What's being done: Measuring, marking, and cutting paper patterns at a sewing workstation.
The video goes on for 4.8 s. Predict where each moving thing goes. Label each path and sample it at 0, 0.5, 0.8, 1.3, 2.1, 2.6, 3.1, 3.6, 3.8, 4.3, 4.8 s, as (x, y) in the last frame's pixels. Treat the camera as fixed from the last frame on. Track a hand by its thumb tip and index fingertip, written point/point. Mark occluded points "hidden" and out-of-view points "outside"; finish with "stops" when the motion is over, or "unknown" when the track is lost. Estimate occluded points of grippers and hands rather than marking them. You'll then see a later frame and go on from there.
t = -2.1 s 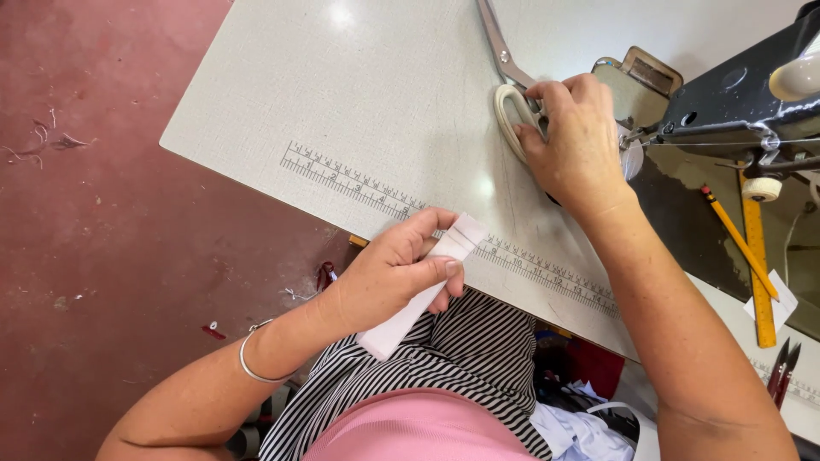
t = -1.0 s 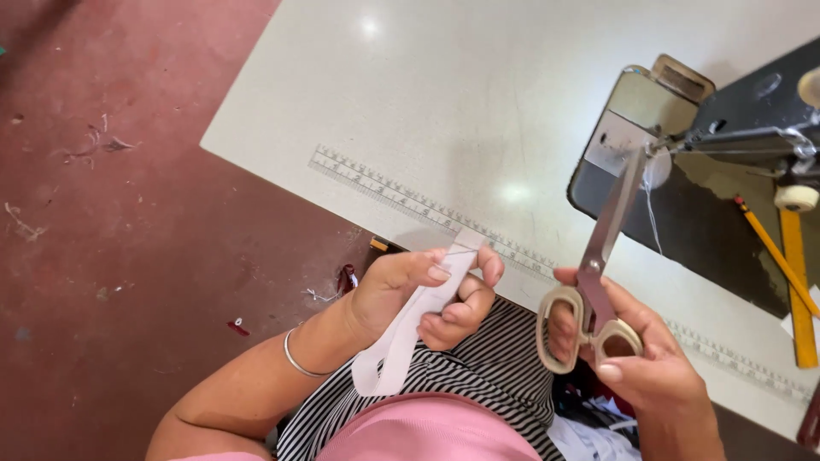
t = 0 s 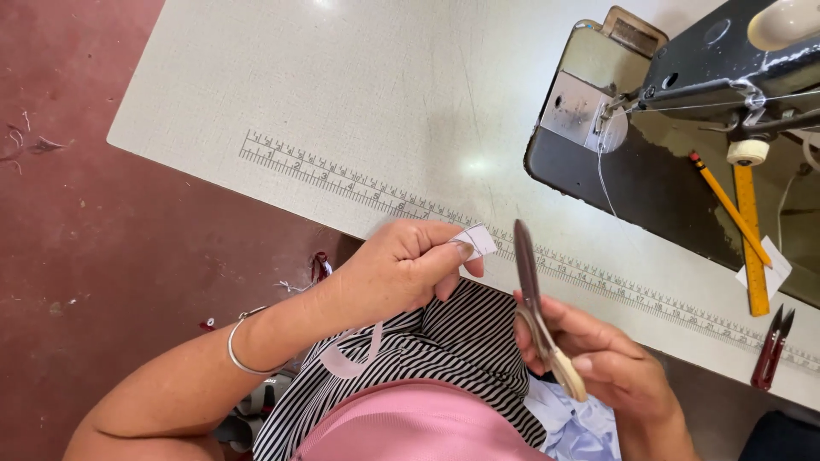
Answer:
large scissors with cream handles: (537, 318) (518, 311) (511, 308) (506, 306) (502, 306) (502, 307) (500, 307) (501, 308) (500, 306) (596, 212) (602, 213)
long white paper strip: (377, 336) (380, 333) (376, 337) (370, 342) (370, 345) (371, 346) (371, 345) (365, 344) (365, 343) (377, 332) (405, 367)
left hand: (469, 242)/(477, 280) (461, 234)/(473, 268) (462, 237)/(470, 273) (458, 243)/(463, 277) (454, 243)/(461, 276) (455, 242)/(463, 276) (452, 245)/(462, 277) (453, 245)/(461, 278) (454, 247)/(461, 278) (459, 279)/(476, 275) (504, 376)/(529, 272)
right hand: (578, 362)/(526, 301) (524, 379)/(507, 290) (500, 367)/(501, 288) (497, 366)/(501, 288) (492, 365)/(498, 290) (493, 365)/(496, 290) (493, 363)/(498, 292) (495, 367)/(503, 295) (495, 365)/(503, 297) (608, 268)/(614, 219) (512, 293)/(507, 286)

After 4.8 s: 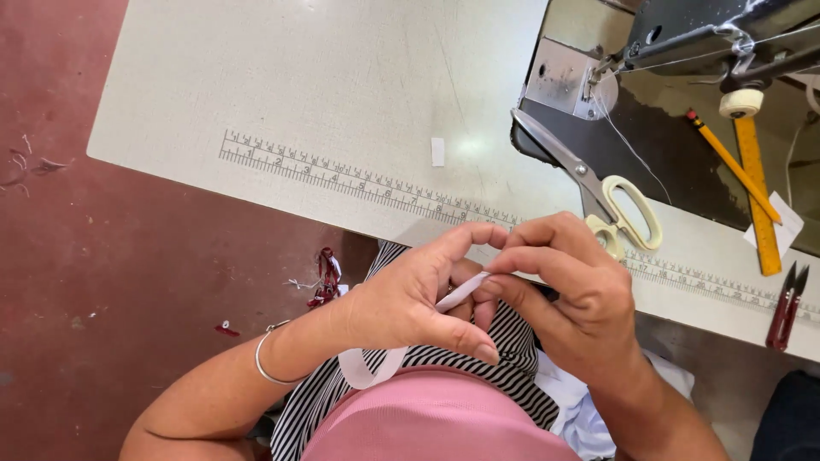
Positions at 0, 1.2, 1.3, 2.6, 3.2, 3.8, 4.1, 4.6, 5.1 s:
large scissors with cream handles: (588, 182) (588, 182) (588, 182) (587, 192) (528, 313) (562, 251) (589, 209) (603, 199) (603, 199)
long white paper strip: (395, 355) (402, 354) (417, 351) (408, 308) (389, 302) (391, 293) (391, 292) (385, 360) (384, 336)
left hand: (495, 357)/(517, 249) (457, 314)/(478, 339) (464, 346)/(464, 336) (457, 256)/(460, 278) (445, 243)/(444, 272) (437, 230)/(455, 247) (435, 231)/(452, 250) (454, 289)/(447, 297) (350, 270)/(371, 266)
right hand: (498, 273)/(493, 265) (486, 322)/(496, 316) (498, 322)/(504, 317) (597, 258)/(608, 199) (535, 381)/(522, 295) (545, 317)/(566, 241) (583, 259)/(602, 208) (464, 274)/(469, 279) (399, 368)/(375, 354)

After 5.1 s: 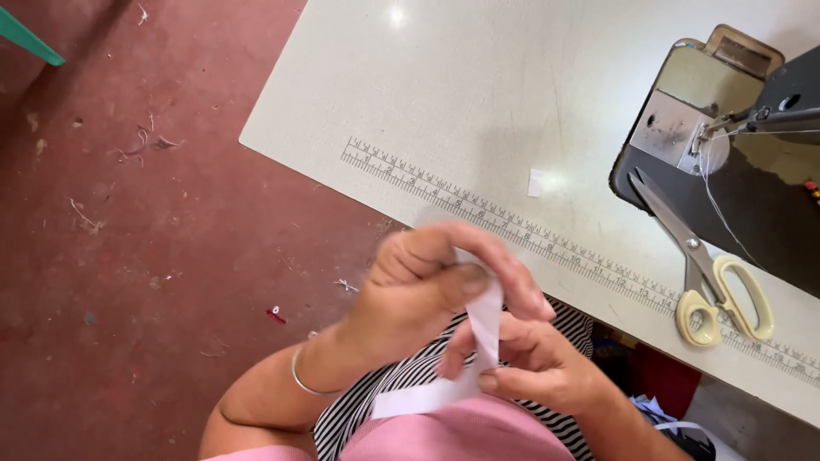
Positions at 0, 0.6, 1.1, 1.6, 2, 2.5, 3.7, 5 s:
long white paper strip: (484, 343) (486, 250) (483, 247) (485, 246) (482, 246) (465, 234) (470, 228) (490, 239)
left hand: (485, 276)/(508, 276) (360, 227)/(385, 201) (394, 234)/(391, 191) (392, 225)/(386, 186) (395, 224)/(385, 184) (387, 224)/(376, 184) (392, 222)/(377, 185) (364, 217)/(383, 184)
right hand: (481, 379)/(454, 362) (486, 269)/(490, 232) (507, 269)/(491, 248) (562, 308)/(549, 293) (580, 320)/(575, 301) (598, 326)/(596, 303) (611, 321)/(617, 296) (605, 320)/(616, 301)

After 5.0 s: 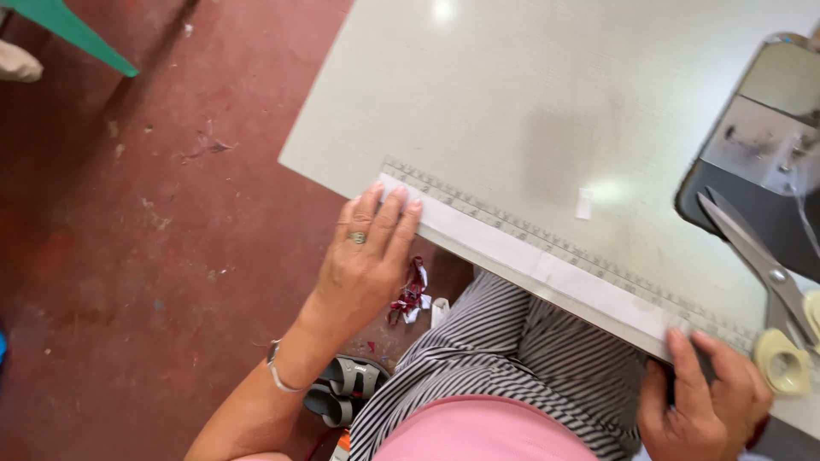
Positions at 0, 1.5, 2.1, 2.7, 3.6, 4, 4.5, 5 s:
large scissors with cream handles: (780, 286) (780, 286) (780, 286) (752, 310) (653, 405) (650, 402) stops
long white paper strip: (530, 261) (504, 258) (627, 380) (608, 329) (588, 311) stops
left hand: (397, 239)/(416, 204) (411, 237)/(405, 211) (655, 428)/(633, 398) (613, 339)/(611, 364) (602, 321)/(593, 349) (598, 322)/(591, 347) (597, 321)/(588, 348) (604, 314)/(589, 349)
right hand: (662, 352)/(675, 333) (651, 355)/(669, 331) (674, 405)/(669, 391) (763, 386)/(781, 315) outside/(626, 379) outside/(629, 373) outside/(633, 372) (618, 456)/(633, 371)

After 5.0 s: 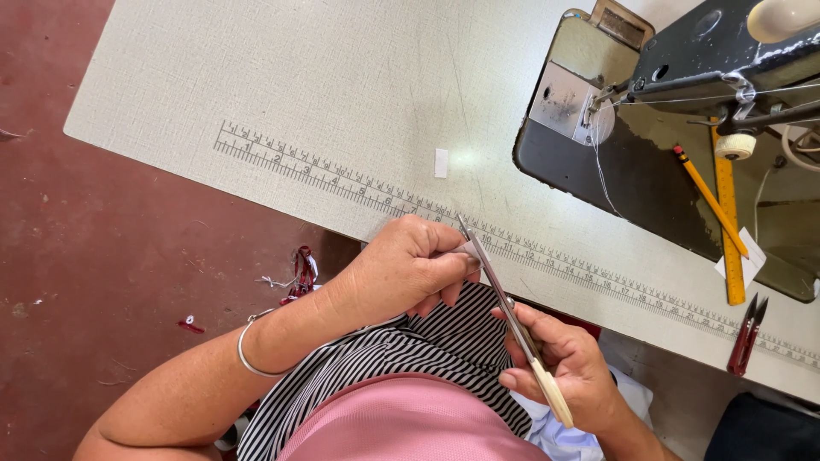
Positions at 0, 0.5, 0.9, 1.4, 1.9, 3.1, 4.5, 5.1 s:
large scissors with cream handles: (519, 327) (518, 327) (518, 329) (613, 242) (612, 234) stops
long white paper strip: (464, 251) (464, 250) (445, 282) (450, 255) (453, 249) (404, 186) (372, 181) (380, 185)
left hand: (477, 252)/(469, 285) (481, 250)/(467, 285) (476, 259)/(467, 289) (487, 225)/(509, 220) (384, 149)/(391, 136) (252, 133)/(238, 120) (229, 123)/(213, 116) (236, 124)/(212, 112)
right hand: (503, 379)/(508, 305) (502, 377)/(508, 304) (500, 376)/(495, 316) (619, 294)/(625, 253) (498, 300)/(487, 276) (514, 228)/(527, 235) (507, 235)/(518, 236) (506, 232)/(519, 228)

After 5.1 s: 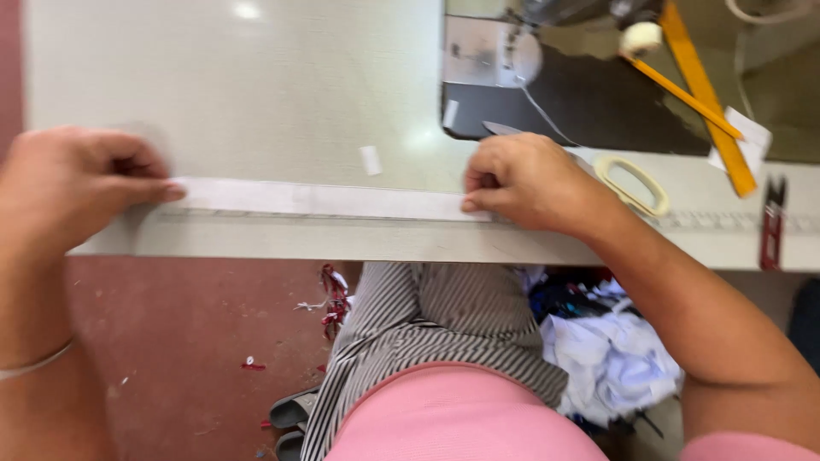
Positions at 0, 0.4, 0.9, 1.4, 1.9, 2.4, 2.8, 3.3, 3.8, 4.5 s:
long white paper strip: (327, 201) (340, 197) (331, 428) (391, 322) (401, 319) (412, 324) (409, 328) (411, 327) (408, 330) (396, 351)
left hand: (181, 191)/(157, 188) (153, 197)/(127, 209) (241, 234)/(247, 241) (414, 262)/(423, 237) (423, 272)/(450, 288) (432, 281)/(458, 304) (428, 285)/(448, 313) (427, 286)/(442, 316) (428, 290)/(435, 323) (435, 306)/(439, 339)
right hand: (464, 205)/(477, 196) (501, 195)/(501, 198) (504, 352)/(514, 347) (431, 281)/(438, 275) (449, 276)/(436, 228) (457, 270)/(448, 242) (456, 278)/(448, 257) (458, 272)/(448, 260) (445, 274)/(453, 285) (448, 292)/(451, 301)

